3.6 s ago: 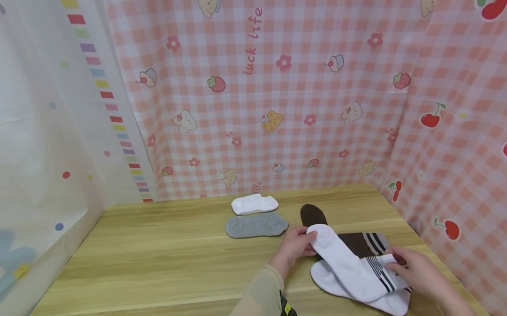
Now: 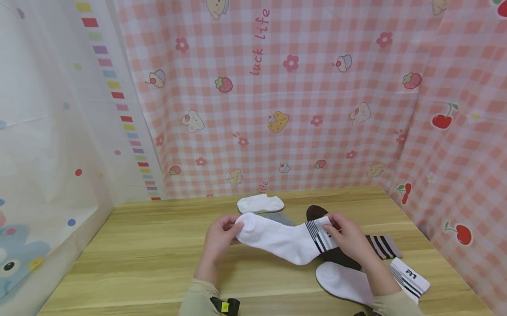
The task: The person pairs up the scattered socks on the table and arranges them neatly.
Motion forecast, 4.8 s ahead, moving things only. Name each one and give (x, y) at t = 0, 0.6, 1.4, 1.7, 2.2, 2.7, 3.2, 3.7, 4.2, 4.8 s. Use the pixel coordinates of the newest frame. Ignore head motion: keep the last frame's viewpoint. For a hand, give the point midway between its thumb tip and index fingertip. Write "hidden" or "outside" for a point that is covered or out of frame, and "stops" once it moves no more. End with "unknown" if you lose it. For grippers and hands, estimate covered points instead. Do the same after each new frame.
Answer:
white crew sock with black stripes: (287, 241) (270, 253) (264, 261) (262, 261) (261, 261) (261, 261) (261, 260) (261, 260) (264, 260) (267, 258)
white crew sock with black stripes: (361, 288) (361, 288) (361, 288) (361, 288) (361, 288) (386, 282) (391, 284) (378, 288) stops
brown sock with striped cuff: (368, 246) (368, 246) (368, 246) (368, 246) (368, 246) (356, 245) (364, 247) stops
brown sock with striped cuff: (337, 257) (337, 257) (337, 257) (337, 257) (337, 257) (314, 246) (378, 267) (358, 257) stops
left hand: (242, 220) (228, 230) (223, 240) stops
right hand: (319, 220) (300, 230) (296, 238) (293, 238) (292, 238) (300, 235) (302, 232) (293, 241) (297, 244) (301, 240)

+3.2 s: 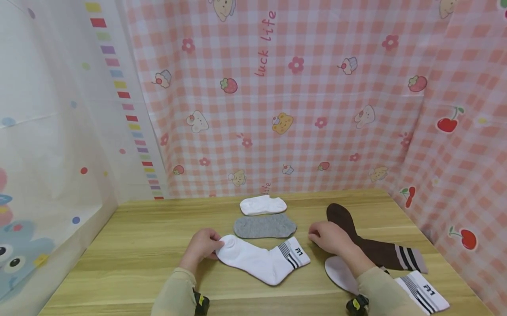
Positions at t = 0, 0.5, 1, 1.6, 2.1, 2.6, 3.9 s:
white crew sock with black stripes: (264, 262) (264, 261) (266, 261) (269, 260) (270, 260) (275, 261) (275, 261)
white crew sock with black stripes: (399, 287) (387, 291) stops
brown sock with striped cuff: (382, 270) (361, 260) stops
left hand: (222, 241) (222, 241) (224, 241) (224, 241) (227, 237) (240, 235) (277, 245)
right hand: (305, 234) (295, 243) (299, 246) (303, 242) (315, 238) (327, 240) (350, 249)

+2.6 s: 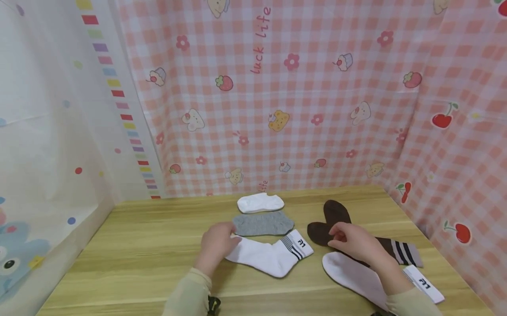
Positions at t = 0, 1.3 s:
left hand: (238, 232) (274, 242)
right hand: (324, 237) (347, 245)

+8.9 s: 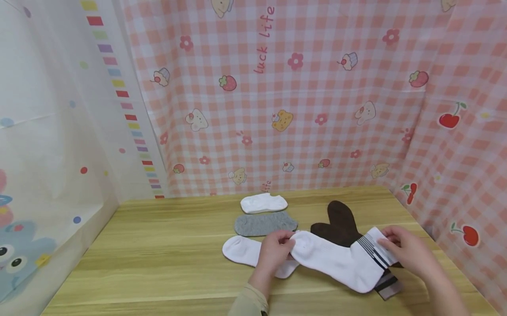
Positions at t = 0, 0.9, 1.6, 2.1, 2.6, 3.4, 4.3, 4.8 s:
white crew sock with black stripes: (346, 265) (319, 258) (302, 250) (286, 248) (274, 248) (271, 251) (271, 255) (271, 256)
left hand: (293, 236) (270, 230) (254, 224) (241, 223) (229, 222) (227, 228) (228, 235) (228, 237)
right hand: (372, 234) (346, 230) (332, 224) (319, 220) (305, 222) (301, 224) (300, 230) (301, 234)

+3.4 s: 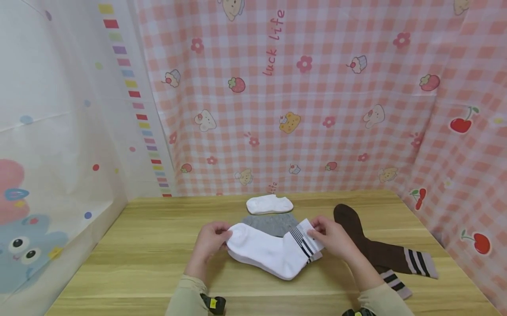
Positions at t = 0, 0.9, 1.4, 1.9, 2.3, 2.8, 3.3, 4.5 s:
left hand: (232, 228) (233, 235) (233, 237) (233, 239) (233, 239) (232, 239) (230, 240) (239, 224)
right hand: (306, 227) (306, 233) (307, 236) (307, 238) (307, 239) (308, 239) (309, 239) (315, 233)

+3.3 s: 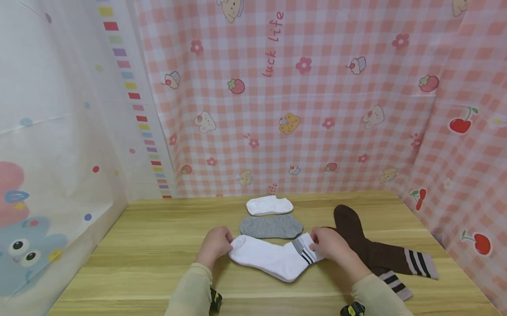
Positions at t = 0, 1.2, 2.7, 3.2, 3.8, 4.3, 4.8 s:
left hand: (230, 241) (239, 225) (276, 229) (286, 229) (300, 226) (312, 226) (318, 227)
right hand: (309, 241) (315, 234) (346, 234) (359, 230) (376, 229) (388, 229) (397, 233)

